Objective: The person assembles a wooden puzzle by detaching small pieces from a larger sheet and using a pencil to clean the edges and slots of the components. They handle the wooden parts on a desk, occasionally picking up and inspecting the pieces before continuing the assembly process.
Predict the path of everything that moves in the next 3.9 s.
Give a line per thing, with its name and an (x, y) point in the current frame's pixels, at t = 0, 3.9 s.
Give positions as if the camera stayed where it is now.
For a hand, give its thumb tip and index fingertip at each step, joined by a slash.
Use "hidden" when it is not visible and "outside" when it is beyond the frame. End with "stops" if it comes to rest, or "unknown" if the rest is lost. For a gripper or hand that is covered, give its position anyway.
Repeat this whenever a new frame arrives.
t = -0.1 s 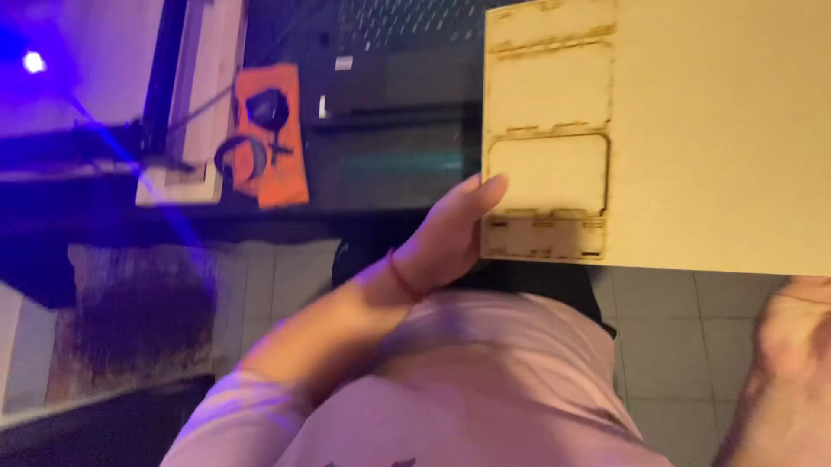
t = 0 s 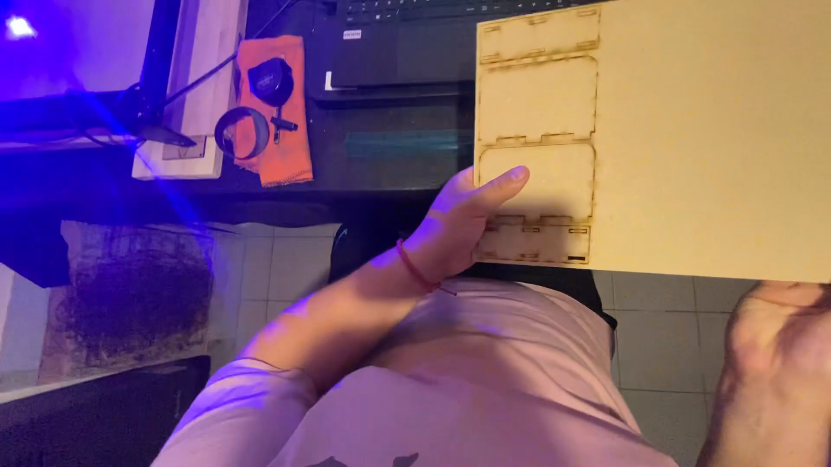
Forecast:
large laser-cut wooden sheet: (688, 140) (798, 144)
wooden panel with number 3 and QR code: (538, 182) (393, 146)
slotted wooden strip: (535, 243) (587, 214)
plain wooden panel with tabs: (538, 101) (648, 41)
left hand: (529, 172)/(545, 182) (439, 160)/(435, 138)

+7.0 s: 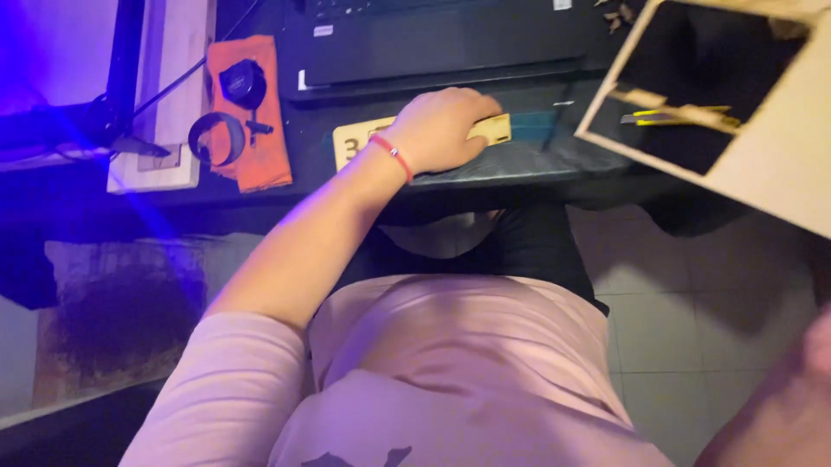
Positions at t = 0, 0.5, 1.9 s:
large laser-cut wooden sheet: hidden (694, 140) (670, 204)
slotted wooden strip: (478, 132) hidden (444, 143)
plain wooden panel with tabs: hidden (558, 89) (527, 168)
slotted wooden strip: hidden (566, 6) (537, 89)
left hand: (481, 138)/(495, 126) (533, 98)/(541, 81) (503, 167)/(523, 147)

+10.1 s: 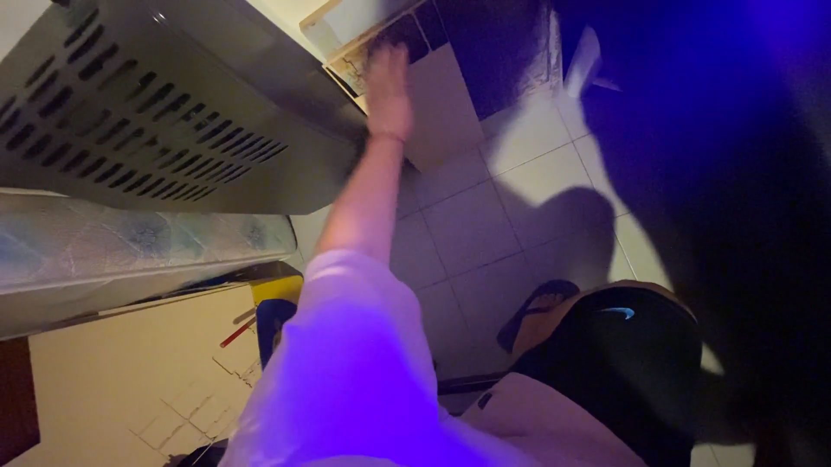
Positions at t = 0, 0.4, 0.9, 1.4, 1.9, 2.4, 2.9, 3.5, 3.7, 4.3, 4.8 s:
large laser-cut wooden sheet: (435, 101) (440, 119) stops
left hand: (397, 90)/(404, 56) (487, 339)/(495, 319) (701, 365)/(742, 378) outside outside outside outside outside outside outside outside

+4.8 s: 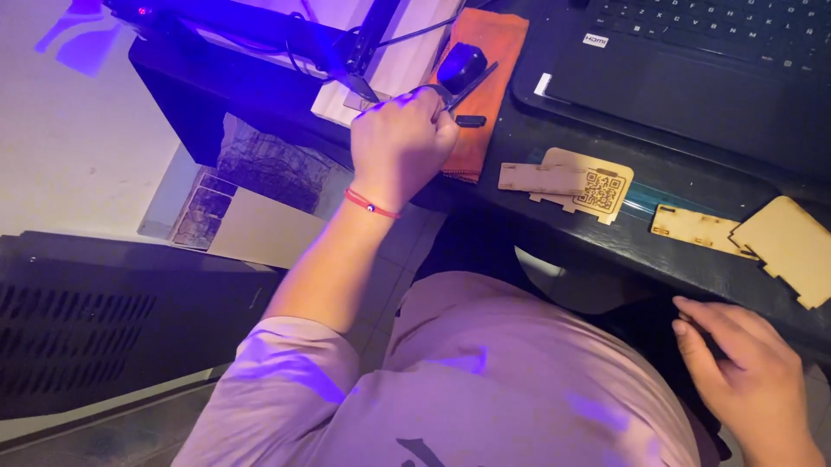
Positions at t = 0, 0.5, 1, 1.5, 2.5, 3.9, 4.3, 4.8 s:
slotted wooden strip: (543, 179) (543, 179) (549, 179) (645, 250) (679, 257) stops
dark blue pencil: (461, 95) (548, 255) (737, 246) outside (829, 288) outside outside outside
left hand: (433, 117)/(427, 124) (511, 234)/(499, 253) (537, 205)/(547, 174) (607, 249)/(633, 238) (636, 258)/(658, 233) (635, 257)/(644, 234) stops
right hand: (681, 325)/(676, 307) (685, 303)/(716, 273) (712, 260)/(734, 287) (801, 258)/(779, 266) (752, 278)/(756, 280) (748, 277)/(751, 280) (785, 274)/(795, 283) (762, 279)/(763, 284)

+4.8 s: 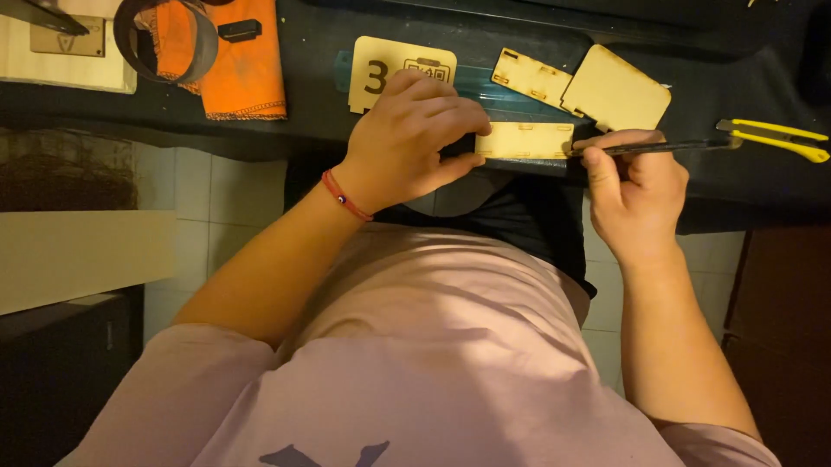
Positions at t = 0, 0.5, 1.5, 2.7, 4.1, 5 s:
slotted wooden strip: (525, 140) (527, 131) (522, 132) (519, 132) (498, 135) (518, 133)
dark blue pencil: (653, 148) (650, 153) (614, 143) (613, 151) (562, 102) (612, 102)
left hand: (480, 158)/(480, 134) (486, 145)/(479, 134) (481, 148)/(475, 136) (489, 152)/(473, 131) (475, 156)/(473, 110) (477, 162)/(471, 113)
right hand: (592, 143)/(594, 147) (590, 141)/(595, 140) (546, 135)/(548, 140) (549, 139)/(560, 140) (506, 108)/(514, 106) (547, 105)/(554, 110)

